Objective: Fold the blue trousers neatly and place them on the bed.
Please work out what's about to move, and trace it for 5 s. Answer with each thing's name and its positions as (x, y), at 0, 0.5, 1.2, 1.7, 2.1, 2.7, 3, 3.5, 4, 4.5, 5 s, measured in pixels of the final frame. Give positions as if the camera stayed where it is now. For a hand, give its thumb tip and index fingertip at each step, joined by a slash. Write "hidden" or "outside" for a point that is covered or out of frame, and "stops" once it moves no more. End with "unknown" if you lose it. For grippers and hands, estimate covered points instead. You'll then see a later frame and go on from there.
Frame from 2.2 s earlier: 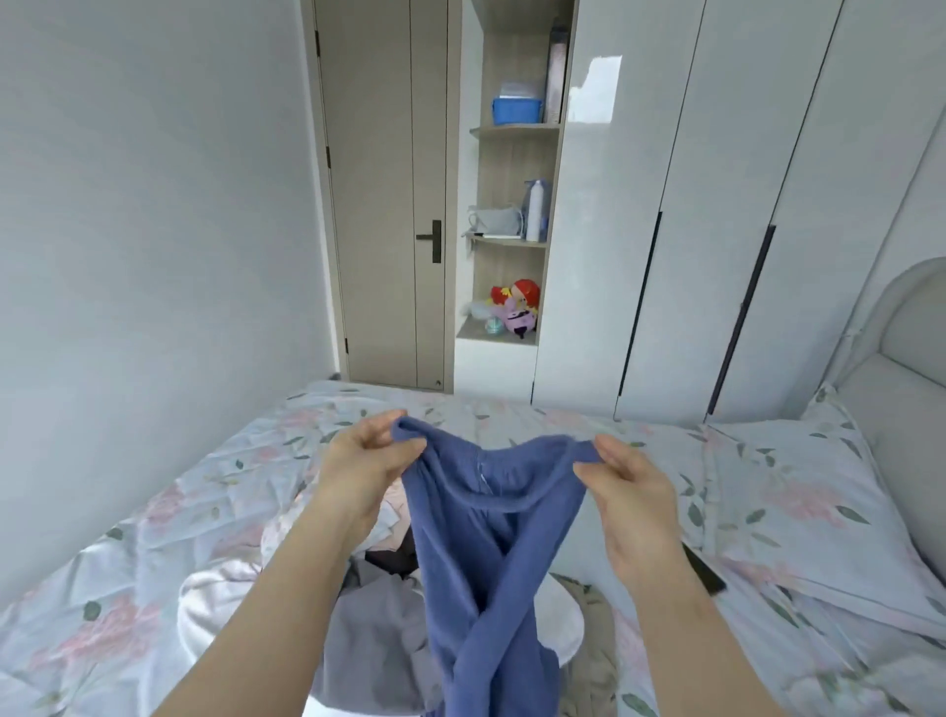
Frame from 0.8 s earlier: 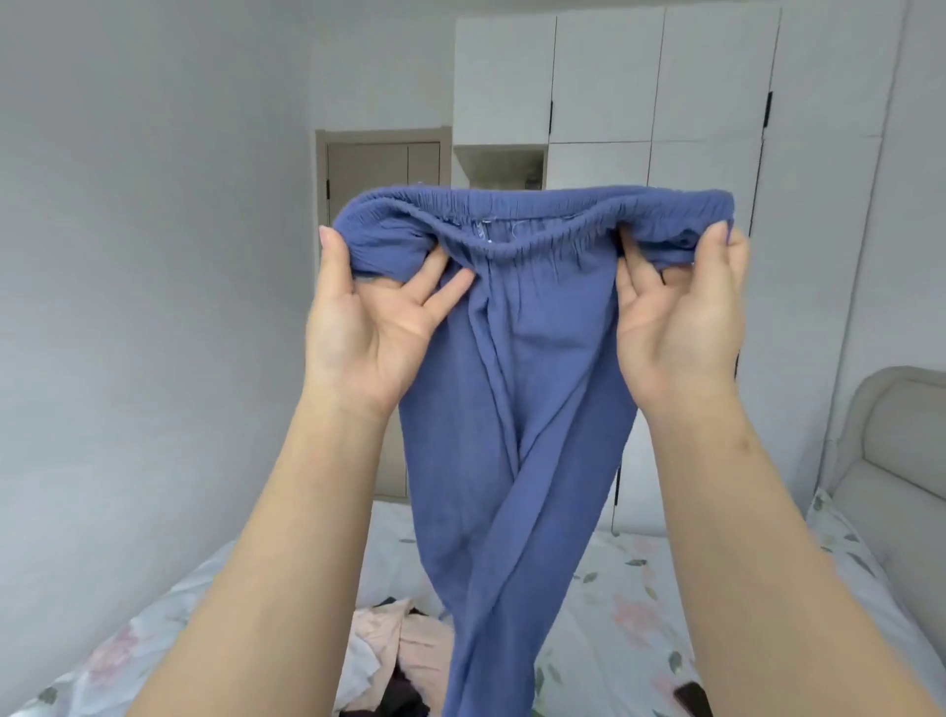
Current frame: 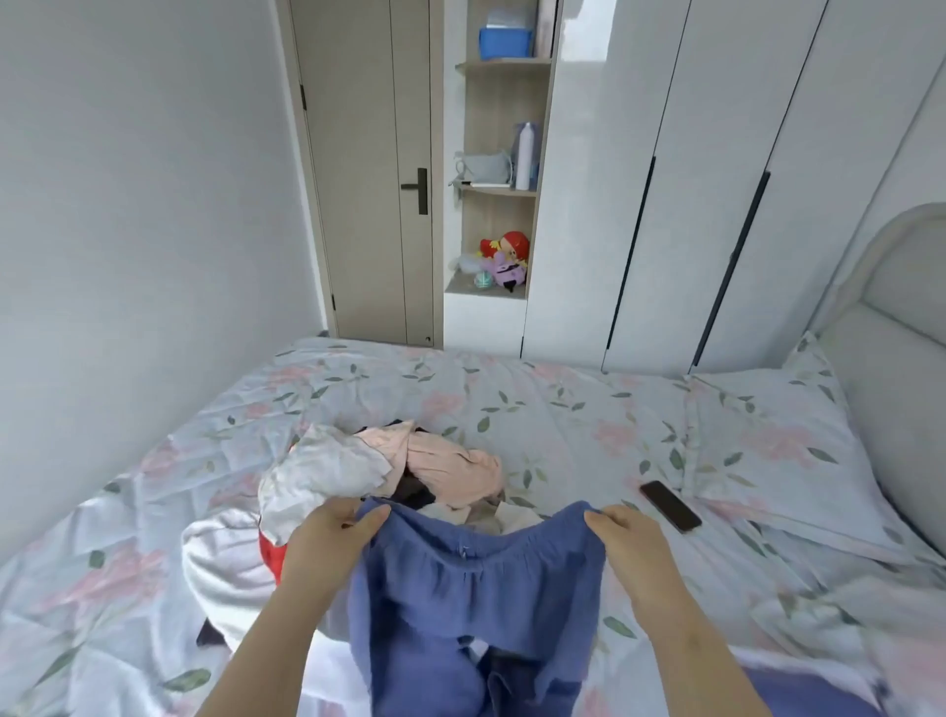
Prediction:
blue trousers: (476, 614) (465, 616) (468, 601) (490, 589) (488, 617) (472, 632) (461, 620) (449, 608) (461, 611) (463, 600) (475, 618)
left hand: (381, 506)/(359, 538) (355, 460)/(361, 488) (372, 499)/(330, 490) (372, 476)/(369, 475) (471, 500)/(463, 501) (485, 535)/(487, 499) (466, 516)/(473, 508) (445, 494)/(453, 489) (443, 502)/(450, 501) (428, 493)/(439, 494) (451, 510)/(450, 488)
right hand: (588, 518)/(593, 534) (566, 531)/(580, 548) (590, 534)/(625, 526) (598, 493)/(599, 487) (520, 513)/(531, 507) (513, 530)/(487, 511) (502, 545)/(488, 514) (477, 561)/(491, 547) (478, 564)/(498, 547) (504, 536)/(534, 531) (532, 561)/(517, 527)

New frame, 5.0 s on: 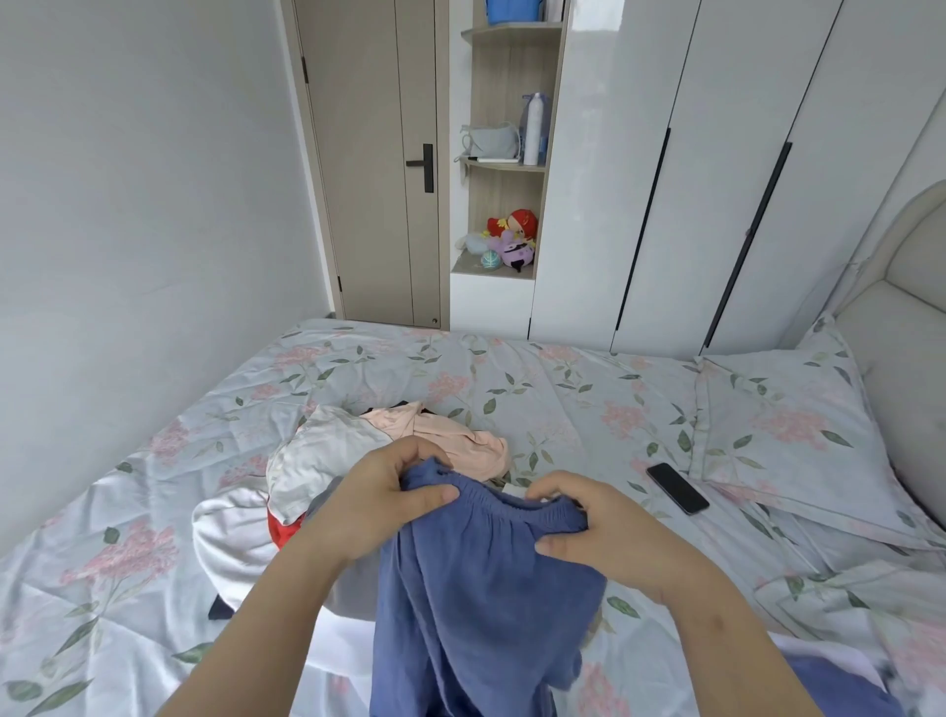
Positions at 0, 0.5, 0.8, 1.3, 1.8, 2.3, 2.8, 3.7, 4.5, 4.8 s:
blue trousers: (476, 599) (564, 553) (566, 515) outside (633, 656) (599, 615) outside outside outside outside
left hand: (452, 491)/(451, 469) (468, 358)/(485, 401) (403, 187)/(427, 207) (332, 202)/(302, 270) (539, 334)/(550, 361) (555, 437)/(563, 447) (520, 660)/(532, 661) outside outside outside
right hand: (535, 543)/(519, 509) (629, 377)/(624, 377) (658, 200)/(657, 241) (839, 256)/(797, 312) (753, 407)/(747, 394) (666, 470)/(671, 470) (648, 712)/(635, 692) outside outside outside

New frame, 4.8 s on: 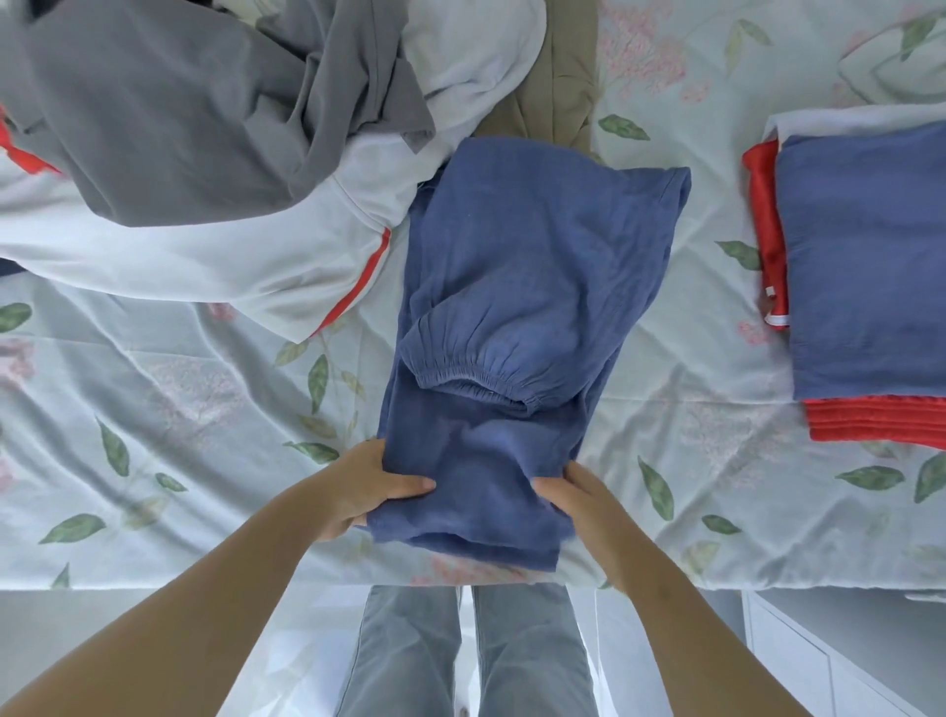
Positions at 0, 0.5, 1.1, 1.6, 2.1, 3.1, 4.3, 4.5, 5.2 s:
blue trousers: (510, 347) (505, 353) (503, 349) (520, 301) (547, 235) (526, 376) (773, 308) (901, 317) outside
left hand: (441, 485)/(436, 462) (393, 490)/(374, 487) (427, 442)/(423, 441) (424, 318)/(452, 342) (490, 298)/(483, 244) (461, 306)/(419, 243) (619, 295)/(609, 168) (755, 245)/(752, 230) (914, 173)/(870, 131)
right hand: (527, 483)/(528, 490) (551, 524)/(556, 533) (536, 495)/(538, 502) (583, 382)/(576, 380) (566, 301)/(574, 263) (579, 324)/(614, 259) (841, 360)/(935, 281) outside outside

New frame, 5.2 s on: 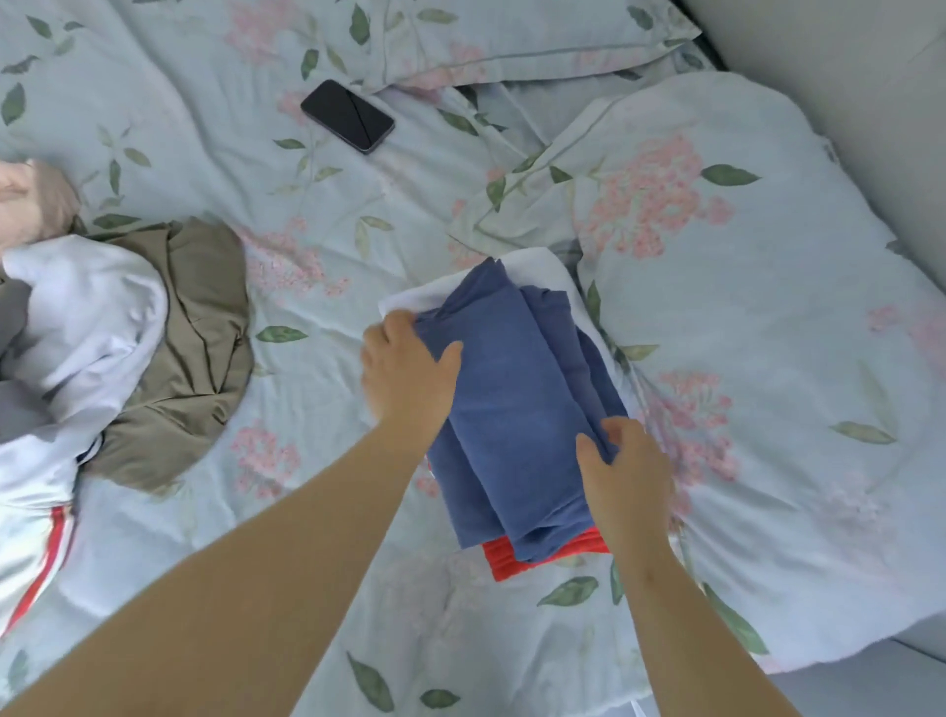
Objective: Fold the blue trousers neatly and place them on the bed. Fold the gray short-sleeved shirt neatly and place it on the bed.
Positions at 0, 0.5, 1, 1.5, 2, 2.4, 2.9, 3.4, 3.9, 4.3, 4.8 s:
blue trousers: (520, 414) (518, 392) (500, 408) (495, 399) stops
gray short-sleeved printed shirt: (15, 362) (15, 362) (15, 362) (15, 362) (15, 362) (92, 400) (225, 554) (200, 473) (265, 482) (195, 463) (222, 477)
left hand: (454, 344)/(412, 320) (483, 366)/(469, 372) (436, 387)/(431, 384) (216, 452)/(214, 423) outside outside outside unknown
right hand: (581, 437)/(595, 443) (548, 378)/(561, 393) (511, 417)/(513, 375) (317, 437)/(316, 383) (64, 539)/(79, 484) outside outside outside unknown

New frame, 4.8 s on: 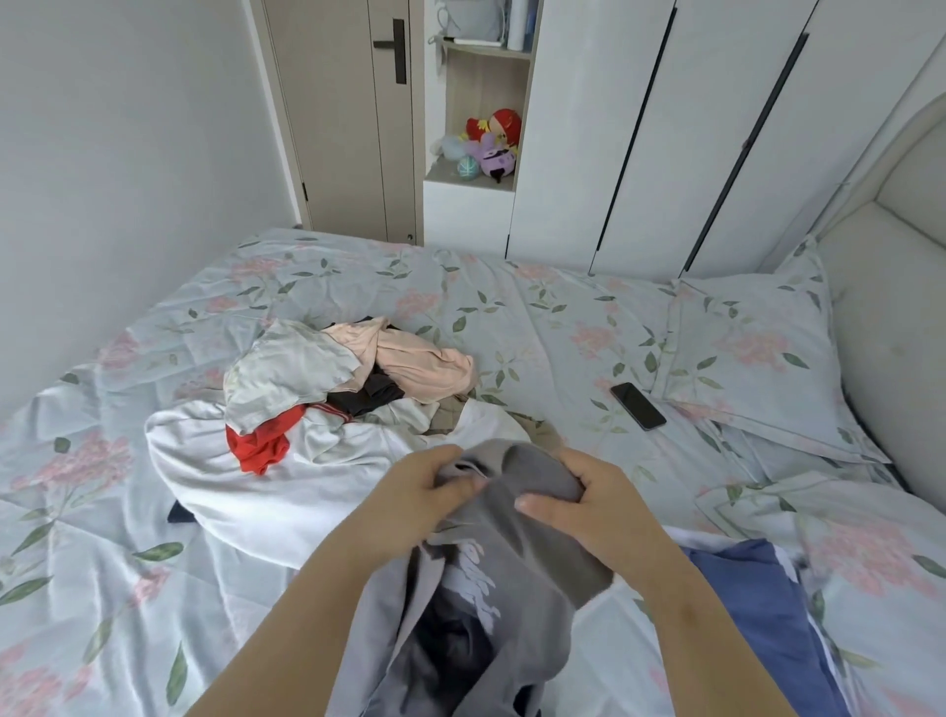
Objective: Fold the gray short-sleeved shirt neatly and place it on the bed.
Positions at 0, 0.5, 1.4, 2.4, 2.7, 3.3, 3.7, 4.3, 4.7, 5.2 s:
gray short-sleeved printed shirt: (473, 584) (463, 589) (463, 583) (445, 573) (441, 598) (265, 589) (268, 711) outside (371, 561) (398, 475)
left hand: (479, 475)/(492, 479) (437, 468)/(423, 386) (502, 489)/(490, 460) (422, 367)/(433, 389) (330, 430)/(317, 430) outside outside outside (216, 377)/(213, 392) (330, 359)/(333, 364)
right hand: (513, 495)/(527, 489) (526, 482)/(534, 497) (513, 453)/(506, 456) (567, 588)/(580, 608) (590, 494)/(601, 505) (653, 442)/(648, 526) unknown

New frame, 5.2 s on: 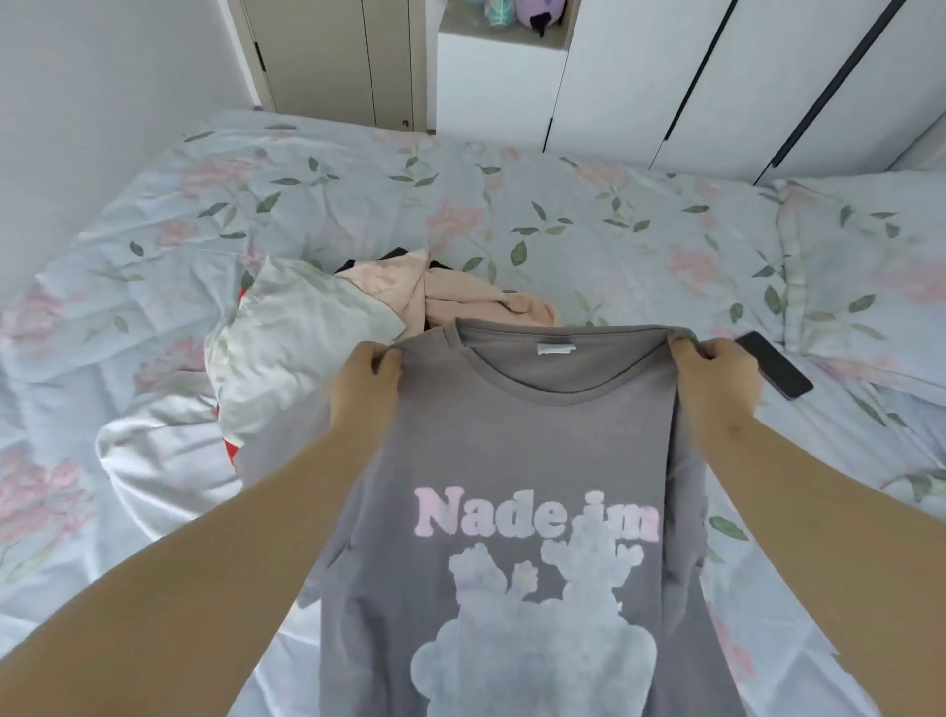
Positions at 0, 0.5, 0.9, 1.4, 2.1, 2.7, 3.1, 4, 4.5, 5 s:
gray short-sleeved printed shirt: (517, 525) (491, 543) (495, 545) (511, 536) (534, 554) (545, 553) (546, 548) (536, 551) (546, 548) (558, 560)
left hand: (392, 349)/(400, 358) (331, 510)/(292, 481) (280, 513)/(262, 529) (406, 455)/(378, 400) (538, 497)/(500, 456) (580, 502)/(549, 459) (576, 503)/(551, 462) (578, 454)/(551, 431) (641, 477)/(624, 438) (671, 450)/(652, 452)
right hand: (678, 332)/(688, 364) (488, 532)/(495, 479) (490, 538)/(497, 484) (548, 532)/(558, 486) (682, 516)/(673, 526) (738, 528)/(723, 533) (742, 520)/(733, 522) (722, 533)/(700, 507) (747, 574)/(733, 567) (698, 600)/(720, 619)

